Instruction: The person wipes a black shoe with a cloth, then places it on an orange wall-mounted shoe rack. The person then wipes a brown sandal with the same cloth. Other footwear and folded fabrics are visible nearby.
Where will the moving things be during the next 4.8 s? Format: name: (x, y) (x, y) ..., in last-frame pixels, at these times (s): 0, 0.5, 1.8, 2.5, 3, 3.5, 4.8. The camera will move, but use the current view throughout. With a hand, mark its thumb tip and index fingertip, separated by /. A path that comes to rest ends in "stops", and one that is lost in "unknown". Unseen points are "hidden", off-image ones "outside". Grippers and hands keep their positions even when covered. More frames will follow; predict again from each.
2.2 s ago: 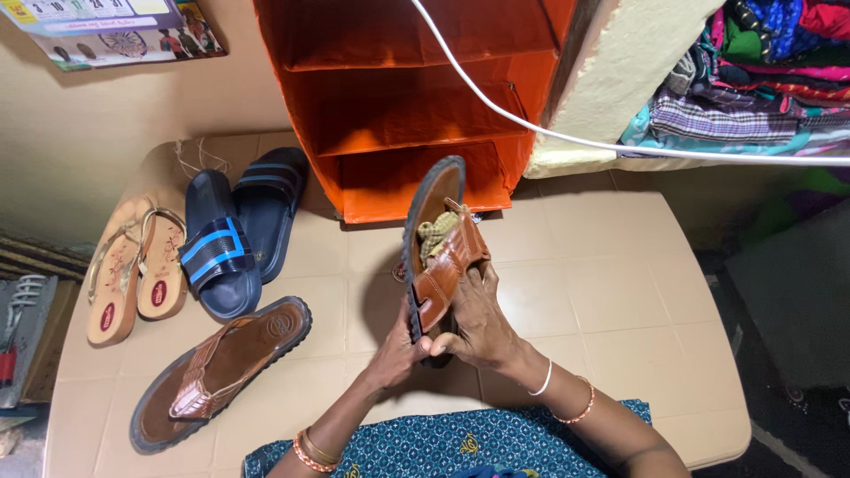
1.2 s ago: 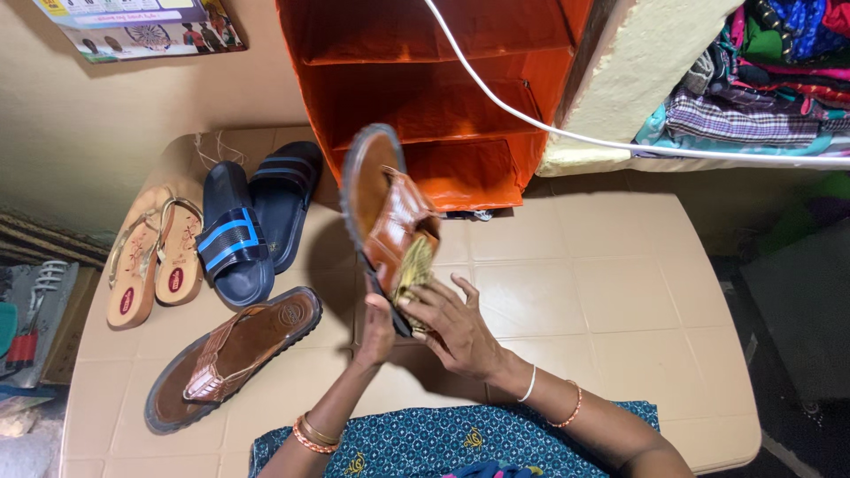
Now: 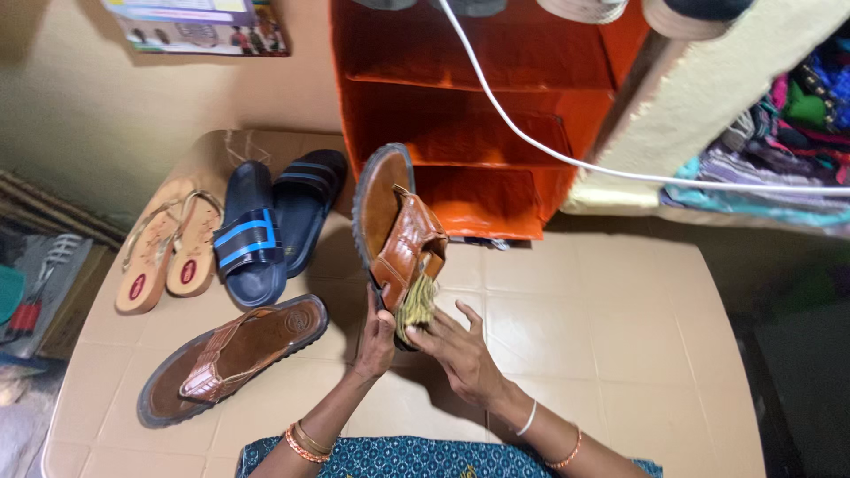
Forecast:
brown leather sandal: (398, 243) (400, 242) (446, 270) (429, 259) (437, 269) (403, 249) (429, 274)
yellow checkered cloth: (416, 301) (423, 297) (453, 298) (435, 304) (439, 312) (416, 315) (473, 300)
left hand: (385, 317)/(377, 276) (373, 316)/(390, 275) (410, 331)/(411, 289) (400, 322)/(396, 282) (412, 334)/(409, 283) (384, 315)/(379, 274) (416, 316)/(433, 305)
right hand: (432, 349)/(410, 330) (432, 341)/(415, 317) (441, 337)/(432, 307) (428, 351)/(421, 317) (442, 342)/(434, 306) (422, 364)/(408, 334) (471, 322)/(474, 283)

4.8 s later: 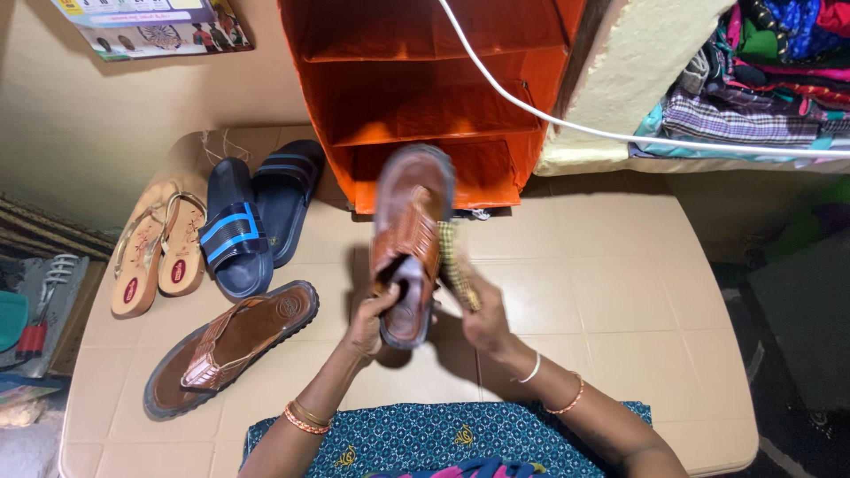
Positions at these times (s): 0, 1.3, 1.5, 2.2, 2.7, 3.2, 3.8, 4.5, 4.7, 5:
brown leather sandal: (410, 246) (435, 287) (433, 288) (442, 282) (443, 281) (426, 292) (430, 286) (424, 285) (440, 274) (421, 281)
yellow checkered cloth: (454, 266) (447, 255) (441, 260) (433, 264) (433, 262) (437, 261) (452, 250) (433, 258) (410, 280) (455, 242)
left hand: (400, 287)/(419, 277) (413, 317)/(416, 286) (428, 316)/(418, 259) (415, 296)/(417, 284) (414, 295)/(415, 285) (389, 335)/(396, 283) (387, 337)/(399, 294) (400, 297)/(401, 274) (399, 305)/(399, 277) (394, 300)/(395, 280)
right hand: (455, 288)/(453, 249) (457, 273)/(445, 250) (453, 279)/(435, 259) (440, 297)/(416, 287) (439, 296)/(417, 288) (446, 285)/(428, 267) (475, 261)/(451, 243) (448, 285)/(425, 262) (428, 306)/(399, 292) (466, 267)/(450, 244)

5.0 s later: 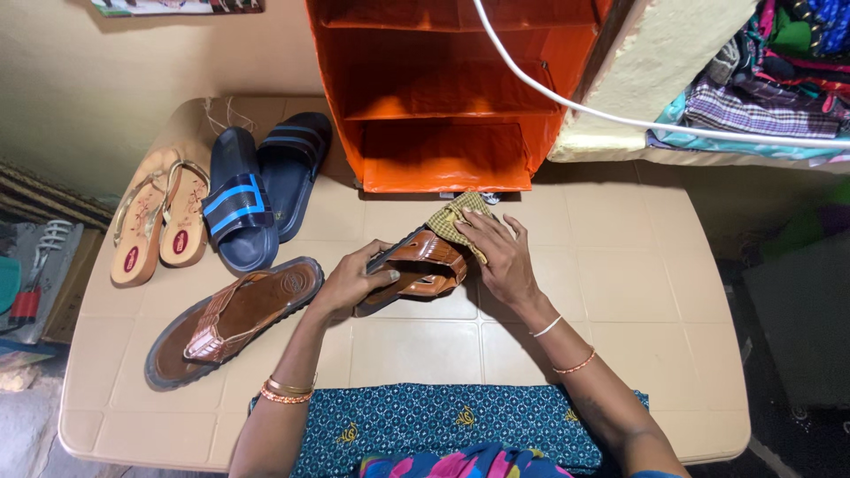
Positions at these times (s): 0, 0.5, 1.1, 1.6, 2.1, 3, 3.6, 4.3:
yellow checkered cloth: (461, 220) (457, 223) (456, 223) (483, 215) (479, 214) (464, 223) (474, 220) (446, 224)
right hand: (472, 247)/(456, 223) (473, 239)/(460, 225) (472, 252)/(450, 229) (497, 236)/(482, 214) (493, 235)/(474, 215) (476, 245)/(454, 227) (490, 244)/(478, 217) (438, 267)/(426, 240)

